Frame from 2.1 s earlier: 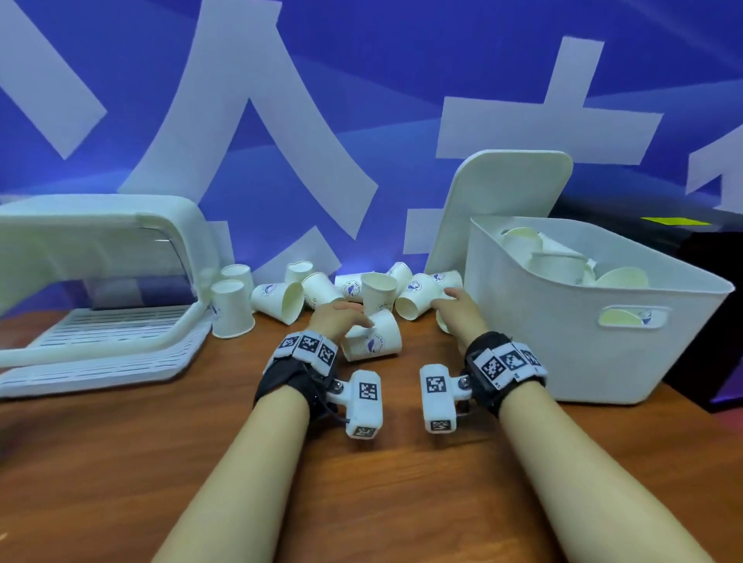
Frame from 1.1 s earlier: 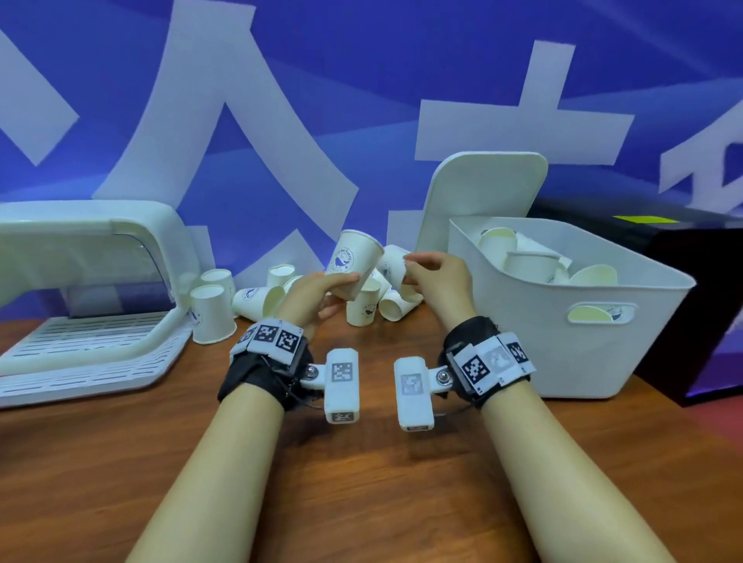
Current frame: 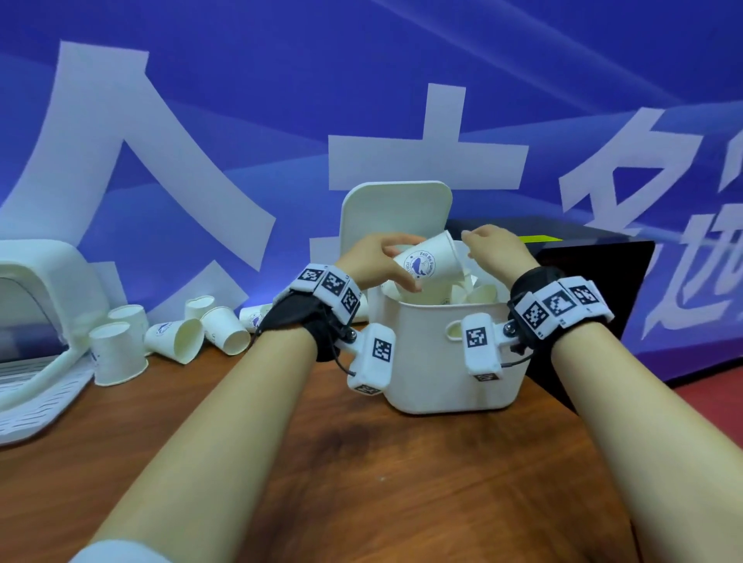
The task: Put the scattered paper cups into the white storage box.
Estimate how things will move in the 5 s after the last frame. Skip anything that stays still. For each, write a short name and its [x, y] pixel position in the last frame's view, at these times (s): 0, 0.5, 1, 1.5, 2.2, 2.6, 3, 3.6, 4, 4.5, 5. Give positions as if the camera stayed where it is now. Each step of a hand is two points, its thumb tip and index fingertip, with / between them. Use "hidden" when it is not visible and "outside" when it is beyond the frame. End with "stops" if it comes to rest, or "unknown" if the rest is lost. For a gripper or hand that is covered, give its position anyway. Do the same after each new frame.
white paper cup: [430, 259] [436, 287] hidden hidden hidden hidden hidden hidden hidden hidden hidden
white paper cup: [274, 324] [274, 324] [274, 324] [274, 324] [269, 323] [268, 324] [264, 317] [273, 246] [390, 222] [430, 260] [410, 273]
white paper cup: [321, 324] [321, 324] [321, 324] [321, 324] [323, 319] [324, 316] [322, 315] [315, 219] [463, 199] [461, 231] [460, 260]
left hand: [415, 289]/[425, 245] [409, 294]/[422, 286] [276, 297]/[288, 279] [253, 317]/[257, 308] [272, 334]/[263, 329] [268, 332]/[259, 330] [263, 318]/[254, 317] [273, 258]/[263, 262] [386, 234]/[374, 238] [421, 265]/[422, 264] [373, 265]/[388, 260]
right hand: [468, 233]/[468, 248] [439, 255]/[433, 261] [329, 242]/[322, 235] [316, 320]/[328, 321] [299, 322]/[342, 334] [305, 318]/[336, 330] [306, 316]/[320, 332] [305, 240]/[340, 228] [451, 214]/[486, 205] [449, 240]/[457, 247] [429, 231]/[431, 241]

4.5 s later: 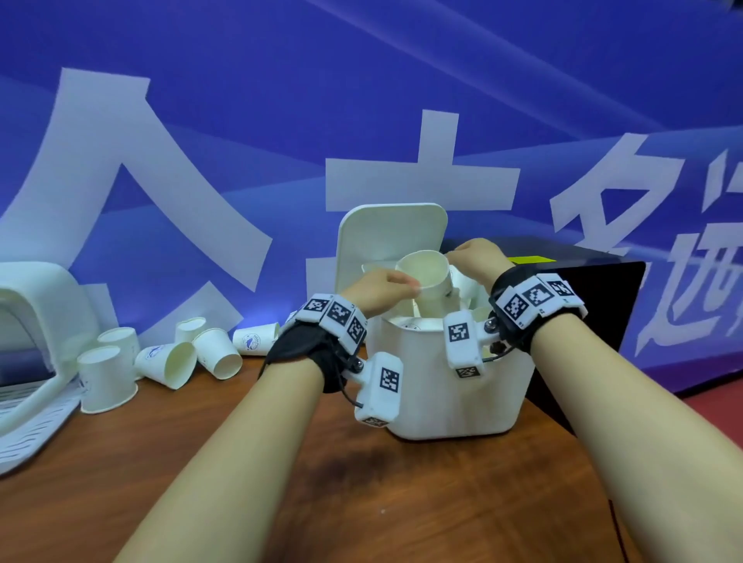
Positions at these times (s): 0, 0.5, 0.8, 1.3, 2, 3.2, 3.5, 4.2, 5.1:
white paper cup: [427, 282] [404, 293] stops
white paper cup: [457, 253] [456, 281] [456, 281] [456, 281] [456, 281] [456, 281] [456, 281] hidden hidden
white paper cup: [290, 329] [290, 329] [290, 329] [290, 329] [298, 329] [252, 291] [234, 282] [380, 235] [391, 262]
white paper cup: [345, 329] [345, 329] [345, 329] [345, 329] [355, 322] [293, 323] [288, 293] [453, 249] [455, 273]
left hand: [419, 288]/[420, 286] [371, 287]/[387, 283] [324, 287]/[335, 282] [245, 334]/[253, 327] [300, 333]/[282, 326] [255, 309]/[249, 313] [244, 304]/[228, 295] [389, 253]/[362, 221] [403, 252]/[387, 271]
right hand: [446, 262]/[454, 269] [426, 254]/[428, 263] [355, 253]/[352, 248] [303, 303]/[308, 289] [326, 325]/[333, 325] [301, 336]/[293, 309] [291, 309]/[290, 278] [459, 258]/[483, 241] [443, 298]/[440, 299]

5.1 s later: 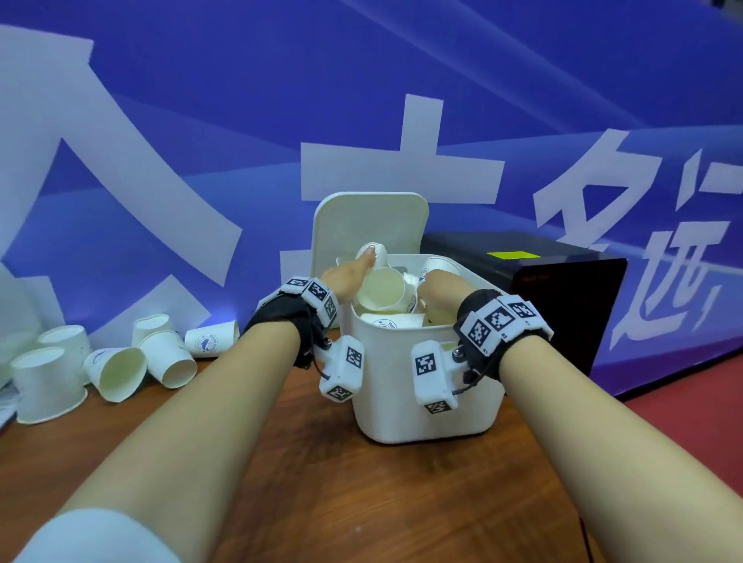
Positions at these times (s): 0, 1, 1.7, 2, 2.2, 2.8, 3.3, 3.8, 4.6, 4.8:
white paper cup: [371, 255] [351, 267] [351, 267] [351, 267] [351, 267] [351, 267] [351, 267] hidden hidden hidden
white paper cup: [439, 268] [443, 301] stops
white paper cup: [115, 371] [115, 371] [131, 373] [134, 369] [136, 364] [174, 291] [279, 237] [387, 238] [398, 240] [383, 244]
white paper cup: [212, 339] [212, 339] [212, 339] [209, 343] [213, 341] [215, 287] [327, 206] [411, 261] hidden hidden
left hand: [384, 245]/[367, 266] [221, 286]/[231, 273] [122, 352]/[137, 327] [126, 355]/[136, 340] [135, 344]/[144, 339] [138, 280]/[155, 270] [242, 231]/[254, 220] [366, 224]/[378, 210] [368, 276]/[406, 245] [363, 265]/[388, 238]
right hand: [426, 295]/[423, 296] [279, 275]/[266, 263] [233, 346]/[244, 336] [226, 350]/[230, 354] [230, 345]/[233, 348] [241, 291]/[241, 284] [348, 221]/[348, 220] [407, 240]/[399, 240] [422, 243]/[417, 226] [420, 244]/[410, 223]

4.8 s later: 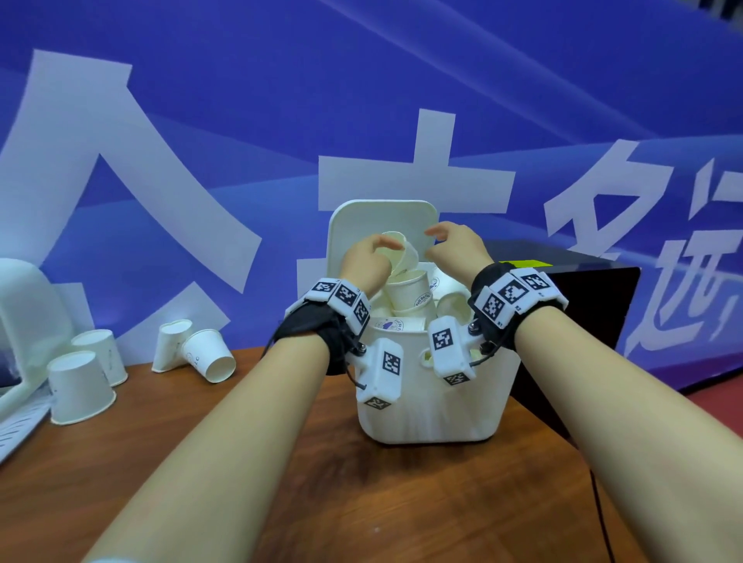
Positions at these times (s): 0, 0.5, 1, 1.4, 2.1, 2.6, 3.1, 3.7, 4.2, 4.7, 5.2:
white paper cup: [398, 253] [374, 261] stops
white paper cup: [79, 387] [79, 387] [79, 387] [46, 352] [109, 405] [213, 305] [412, 277] [435, 324] [417, 305] [374, 314] [392, 303]
white paper cup: [209, 355] [209, 355] [209, 355] [209, 355] [211, 341] [274, 265] [455, 265] [457, 295] hidden hidden hidden
left hand: [379, 273]/[404, 247] [317, 259]/[325, 238] [147, 308]/[150, 299] [110, 361]/[103, 335] [105, 377]/[104, 376] [212, 305]/[208, 285] [407, 288]/[396, 260] [426, 323]/[432, 324] [403, 294]/[413, 279] [362, 304]/[381, 296] [321, 291]/[339, 283]
right hand: [434, 253]/[425, 232] [355, 240]/[338, 226] [220, 303]/[227, 287] [211, 342]/[229, 326] [207, 358]/[236, 338] [272, 284]/[292, 284] [442, 288]/[457, 295] [461, 292]/[462, 303] [438, 270]/[443, 267] [403, 301]/[399, 304] [386, 266]/[389, 265]

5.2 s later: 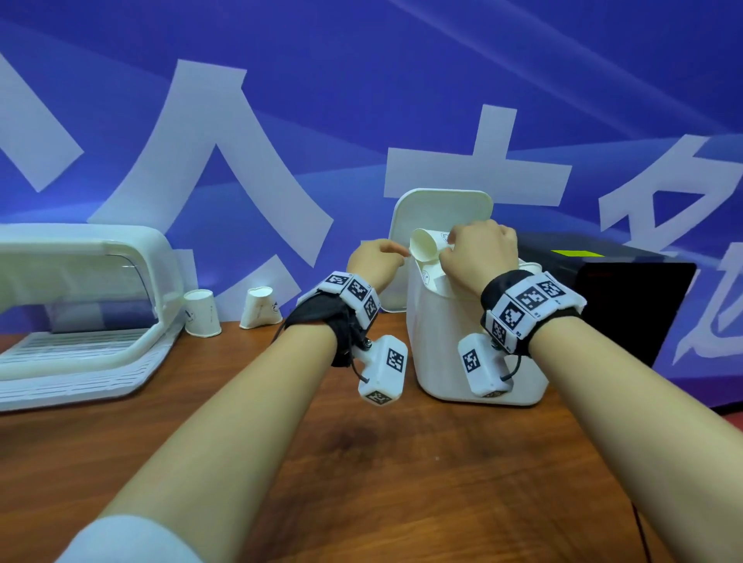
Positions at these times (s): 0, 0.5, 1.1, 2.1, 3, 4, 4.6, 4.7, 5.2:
white paper cup: [202, 313] [202, 313] [175, 302] [251, 300] [305, 203] [493, 204] [465, 249] [465, 251] [464, 223]
dented white paper cup: [260, 308] [259, 307] [258, 307] [308, 290] [356, 199] [521, 248] [501, 268] [501, 272] [497, 264]
left hand: [397, 263]/[415, 256] [276, 277]/[285, 263] [217, 310]/[209, 299] [246, 285]/[229, 295] [311, 226]/[306, 229] [502, 215]/[474, 219] [464, 255]/[447, 258] [464, 258]/[447, 260] [462, 225]/[441, 234]
right hand: [456, 244]/[456, 244] [347, 264]/[344, 246] [254, 314]/[258, 284] [302, 286]/[321, 278] [346, 195]/[372, 190] [516, 223]/[534, 225] [503, 264]/[497, 253] [502, 269]/[496, 258] [504, 249]/[513, 245]

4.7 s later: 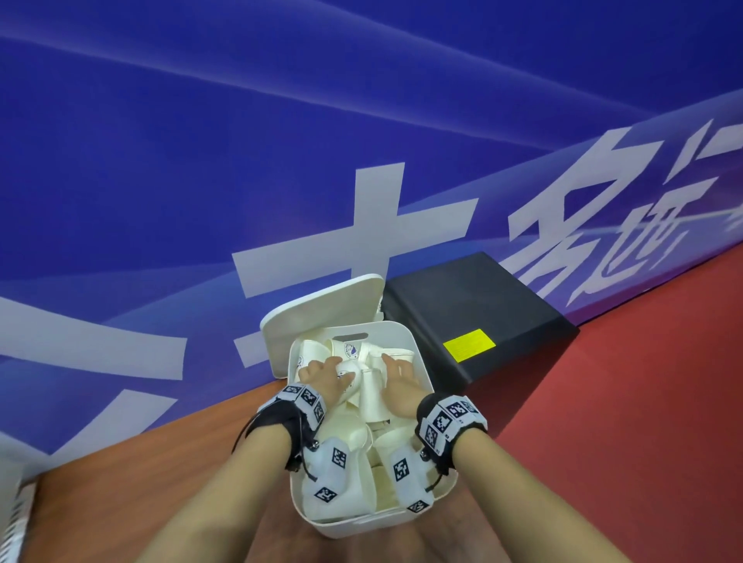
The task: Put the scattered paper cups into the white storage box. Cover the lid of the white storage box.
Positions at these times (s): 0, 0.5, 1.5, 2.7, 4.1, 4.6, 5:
white paper cup: [347, 374] [339, 359] [333, 371] hidden hidden hidden hidden
white storage box lid: [322, 315] [322, 315] [343, 317] [363, 386] [366, 419] [368, 430] [371, 429]
left hand: [349, 372]/[335, 358] [342, 343]/[323, 340] [298, 316]/[314, 318] [301, 383]/[303, 384] [357, 435]/[330, 371] [363, 456]/[338, 384] [364, 460]/[337, 387]
right hand: [388, 387]/[386, 353] [389, 367]/[403, 340] [384, 336]/[386, 330] [435, 387]/[413, 384] [384, 425]/[389, 390] [369, 449]/[378, 404] [369, 450]/[379, 404]

